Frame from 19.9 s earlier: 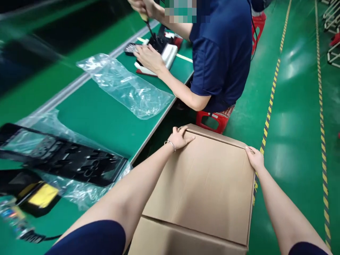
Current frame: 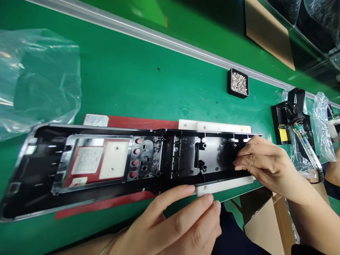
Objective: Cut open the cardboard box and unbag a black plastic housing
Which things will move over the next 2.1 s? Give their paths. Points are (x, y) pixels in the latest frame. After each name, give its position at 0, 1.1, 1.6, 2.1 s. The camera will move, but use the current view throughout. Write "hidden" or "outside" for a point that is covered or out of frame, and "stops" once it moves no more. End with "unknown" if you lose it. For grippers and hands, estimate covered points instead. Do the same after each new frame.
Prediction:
long black plastic housing: (154, 163) (160, 179) (162, 171) (164, 164)

